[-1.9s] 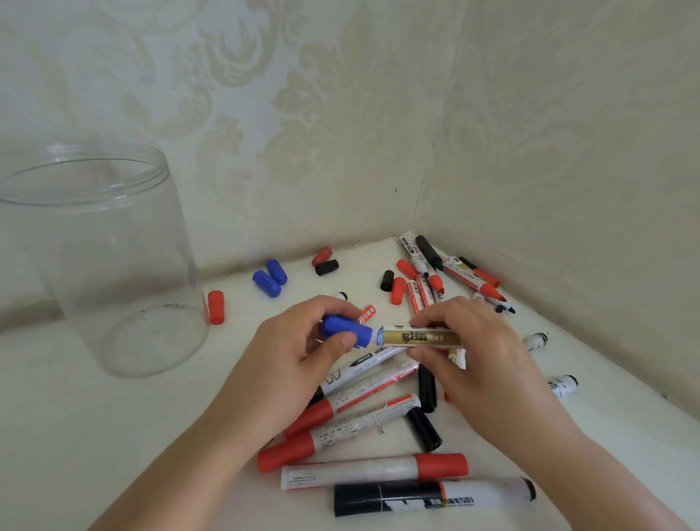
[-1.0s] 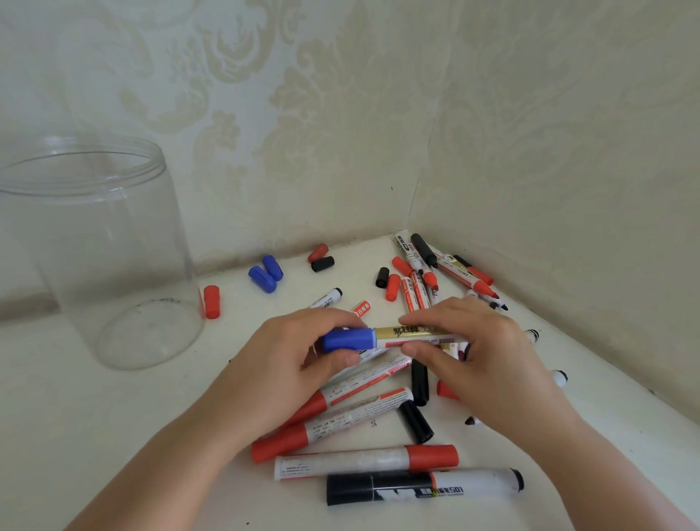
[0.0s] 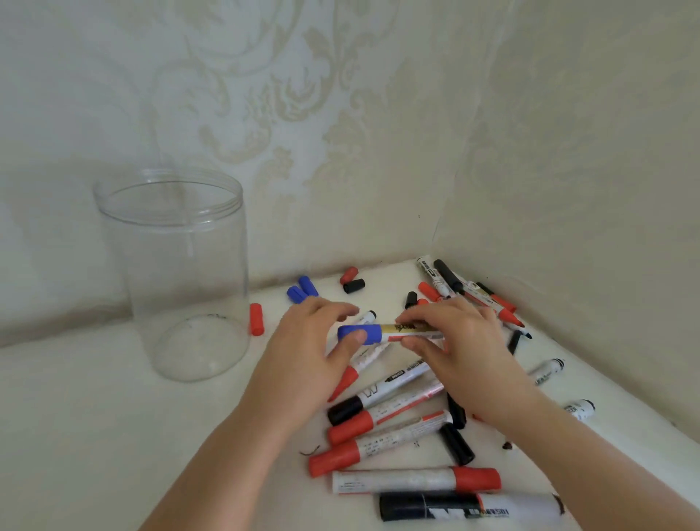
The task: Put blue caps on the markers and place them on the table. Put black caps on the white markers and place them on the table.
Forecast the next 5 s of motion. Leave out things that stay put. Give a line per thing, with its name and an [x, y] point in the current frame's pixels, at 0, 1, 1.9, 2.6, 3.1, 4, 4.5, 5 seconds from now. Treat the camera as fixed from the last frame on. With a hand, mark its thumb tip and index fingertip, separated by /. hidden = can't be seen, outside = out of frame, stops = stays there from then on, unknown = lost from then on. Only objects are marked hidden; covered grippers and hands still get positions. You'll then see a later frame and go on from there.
blue marker with gold label: [416, 332] [376, 309] stops
blue marker cap: [297, 296] [334, 281] [437, 371] [421, 350] [424, 350] [418, 361] [354, 382] [354, 382]
blue marker with gold label: hidden hidden [489, 369] [534, 319] [506, 333] [476, 357] [396, 351] [396, 351]
blue marker cap: [308, 287] [308, 287] [308, 287] [308, 287] [308, 287] [308, 287] [308, 287] [350, 297]
left hand: [359, 322]/[363, 303] [345, 297]/[315, 278] [441, 384]/[458, 365] [431, 359]/[438, 342] [433, 363]/[440, 344] [432, 347]/[436, 352] [354, 319]/[357, 316] [345, 287]/[335, 266]
right hand: [398, 334]/[390, 317] [331, 276]/[335, 281] [504, 372]/[476, 353] [571, 320]/[578, 309] [545, 325]/[545, 316] [505, 356]/[489, 354] [421, 339]/[404, 335] [526, 325]/[515, 321]

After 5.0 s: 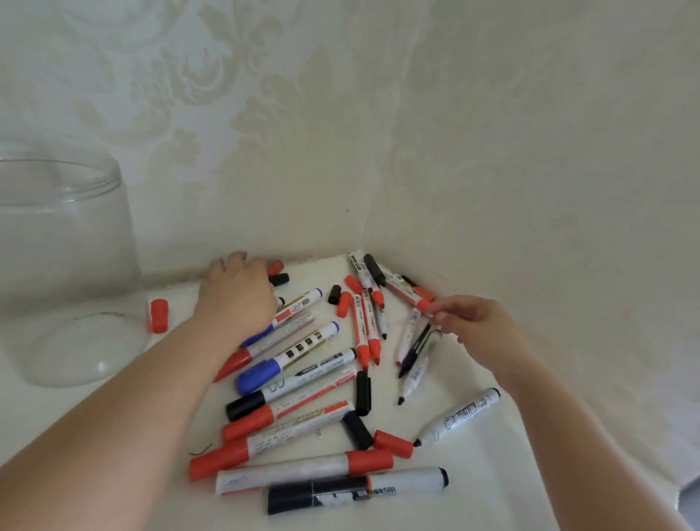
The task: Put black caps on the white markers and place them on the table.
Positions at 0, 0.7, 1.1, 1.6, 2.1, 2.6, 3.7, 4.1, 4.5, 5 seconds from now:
blue marker cap: [271, 291] [351, 309] [341, 338] [318, 337] [277, 310] [239, 300] [292, 321] [300, 336] [308, 337] [304, 333]
white marker with black tip: [457, 417] [457, 417] [453, 369] [456, 347] [434, 386] [434, 386] [434, 386] [434, 386] [437, 384] [417, 315]
left hand: [263, 281]/[256, 260] [353, 322]/[378, 300] [341, 346]/[360, 332] [320, 346]/[336, 333] [278, 312]/[286, 298] [246, 310]/[256, 289] [297, 325]/[310, 303] [299, 343]/[320, 330] [308, 345]/[321, 331] [294, 337]/[310, 338]
right hand: [435, 313]/[423, 309] [443, 357]/[442, 352] [432, 360]/[428, 367] [437, 367]/[437, 345] [446, 362]/[422, 355] [455, 328]/[441, 325] [363, 244]/[351, 260] [417, 295]/[405, 300] [435, 389]/[424, 376] [420, 320]/[412, 321]

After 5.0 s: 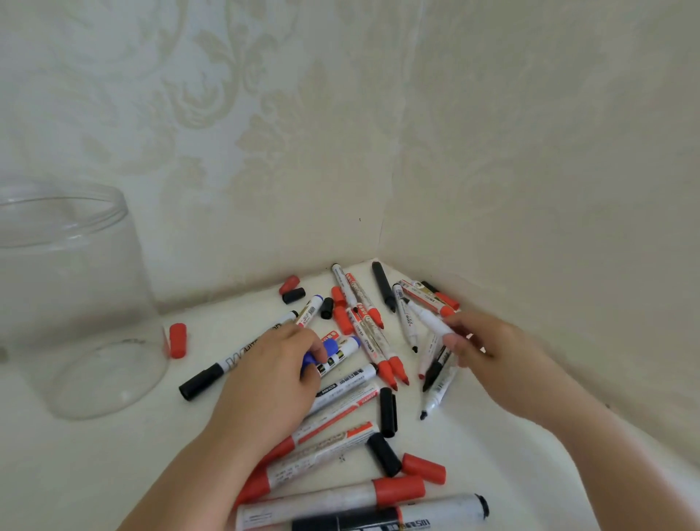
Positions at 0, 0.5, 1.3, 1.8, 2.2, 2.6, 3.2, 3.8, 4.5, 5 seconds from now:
white marker with black tip: [440, 326] [440, 336] [439, 344] [444, 344] [454, 339] [450, 347] [436, 359] [443, 365] [448, 375] [521, 395]
short black marker cap: [293, 294] [293, 294] [300, 299] [328, 312] [344, 317] [367, 324] [365, 353] [383, 366] [438, 396] [475, 417]
left hand: [312, 356]/[328, 356] [230, 334]/[246, 316] [292, 295]/[303, 284] [317, 309]/[348, 300] [356, 319]/[374, 315] [372, 328]/[390, 302] [378, 364]/[387, 347] [402, 371]/[408, 348] [409, 365]/[379, 382] [383, 355]/[381, 355]
right hand: [444, 331]/[435, 332] [448, 344]/[439, 356] [441, 346]/[429, 342] [446, 344]/[434, 344] [454, 340]/[442, 337] [444, 352]/[441, 347] [429, 370]/[424, 352] [435, 374]/[419, 352] [427, 377]/[409, 350] [503, 411]/[490, 390]

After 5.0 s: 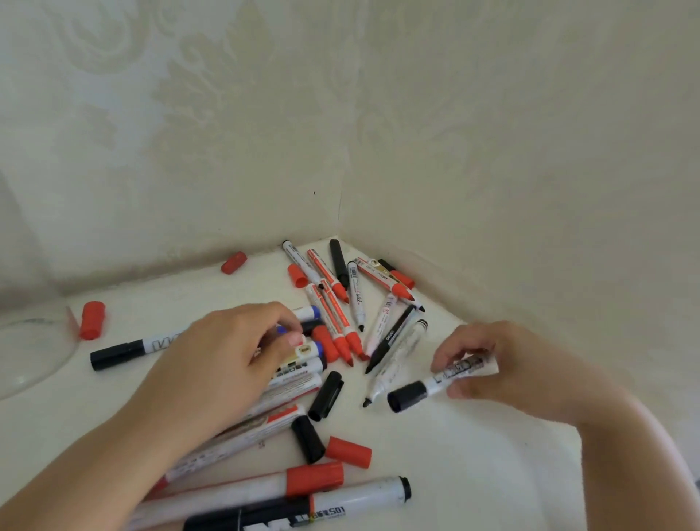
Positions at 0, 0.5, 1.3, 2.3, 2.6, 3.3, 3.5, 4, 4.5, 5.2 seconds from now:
white marker with black tip: [457, 372] [387, 382] stops
short black marker cap: [407, 396] [362, 374] stops
slim black pen: [390, 338] [390, 338] [389, 363] [381, 343] [375, 350] [358, 356] [354, 360] [313, 321] [303, 356] [286, 412]
black pen cap with clip: [325, 395] [332, 387] [301, 349] [304, 331] [313, 342] [314, 363] [313, 370] [255, 323] [191, 351] [191, 351]
white Deli marker with black label: [396, 362] [396, 362] [396, 362] [396, 362] [396, 362] [396, 362] [396, 362] [396, 362] [371, 368] [376, 333]
wide black marker cap: [307, 439] [307, 439] [307, 439] [307, 439] [307, 439] [307, 439] [307, 439] [307, 439] [305, 435] [302, 331]
left hand: [307, 332]/[310, 332] [369, 395]/[336, 378] [322, 346]/[310, 339] [316, 335]/[300, 325] [327, 353]/[307, 342] [338, 381]/[337, 375] [344, 379]/[330, 366] [270, 321]/[275, 319] [302, 453]/[332, 426] [312, 349]/[315, 331]
right hand: [442, 390]/[428, 368] [388, 328]/[374, 324] [361, 375]/[381, 350] [377, 304]/[396, 350] [371, 316]/[398, 358] [341, 361]/[322, 339] [338, 362]/[326, 350] [378, 349]/[376, 331] [365, 390]/[367, 367] [373, 343]/[360, 326]

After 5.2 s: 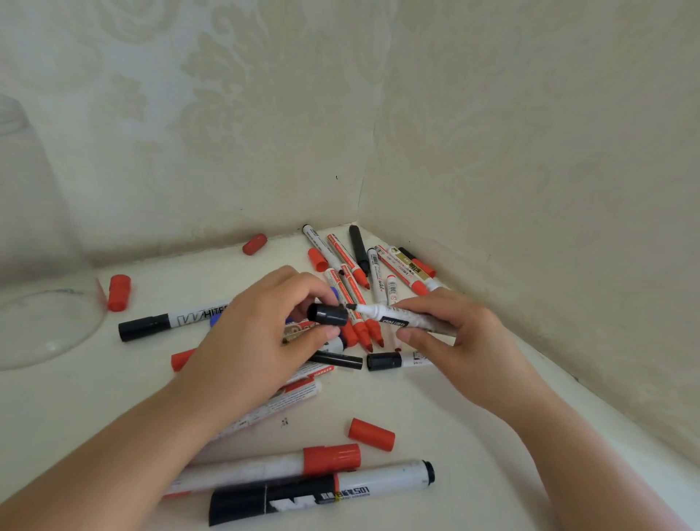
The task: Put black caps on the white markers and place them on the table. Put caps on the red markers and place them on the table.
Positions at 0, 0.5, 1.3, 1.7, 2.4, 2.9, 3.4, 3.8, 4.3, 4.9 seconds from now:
white Deli marker with black label: [405, 319] [399, 323] [398, 329] [396, 325] [393, 366] [383, 349] stops
wide black marker cap: [327, 314] [320, 318] [339, 328] [339, 321] [331, 369] stops
red and white marker: [345, 302] [345, 302] [345, 302] [345, 302] [345, 302] [343, 300] [401, 251] [429, 277] [407, 286] [405, 291]
red marker cap: [348, 333] [348, 333] [348, 333] [348, 333] [348, 333] [345, 325] [349, 318] [320, 295] [323, 306] [328, 303]
left hand: [337, 332]/[341, 314] [315, 335]/[315, 323] [354, 341]/[344, 329] [347, 325]/[332, 333] [311, 309]/[313, 318] [348, 299]/[345, 298] [360, 306]/[352, 297] [337, 312]/[338, 286] [341, 315]/[345, 301] [330, 302]/[336, 312]
right hand: [397, 330]/[385, 312] [393, 333]/[381, 316] [388, 335]/[376, 313] [392, 328]/[381, 316] [375, 372]/[372, 347] [344, 297]/[373, 305] [394, 261]/[401, 275] [406, 276]/[405, 286] [373, 285]/[354, 298] [389, 256]/[362, 286]

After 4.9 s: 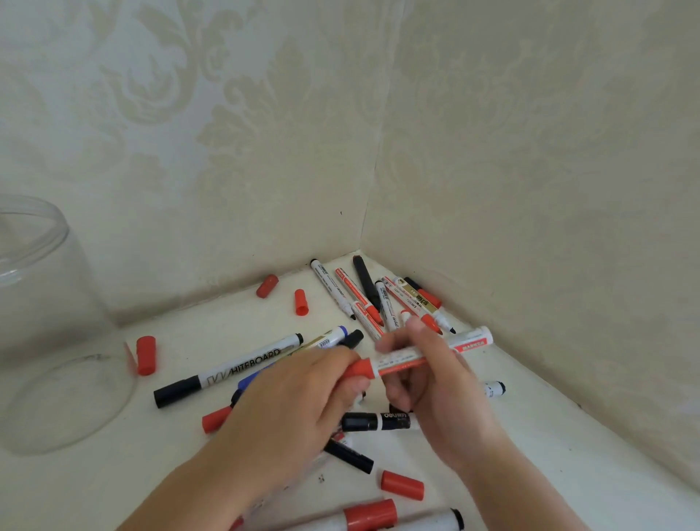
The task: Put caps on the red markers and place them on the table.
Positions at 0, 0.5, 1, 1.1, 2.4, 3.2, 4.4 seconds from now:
red and white marker: [427, 353] [314, 364] [317, 365] [317, 365] [317, 365] hidden hidden
red marker cap: [358, 371] [262, 384] hidden hidden hidden hidden hidden
red and white marker: [370, 325] [370, 325] [390, 317] [422, 298] [401, 339] [400, 359] [302, 335]
red marker cap: [145, 355] [145, 355] [145, 355] [145, 355] [267, 337] [325, 379] hidden
left hand: [365, 382]/[364, 376] [293, 363]/[287, 365] [306, 349]/[311, 345] [292, 341]/[300, 336] [307, 349]/[288, 331] [364, 383]/[315, 395] [274, 361]/[282, 354]
right hand: [410, 322]/[387, 351] [406, 337]/[400, 341] [387, 308]/[389, 326] [406, 304]/[408, 315] [378, 341]/[376, 337] [372, 346]/[364, 372] [353, 295]/[350, 302]

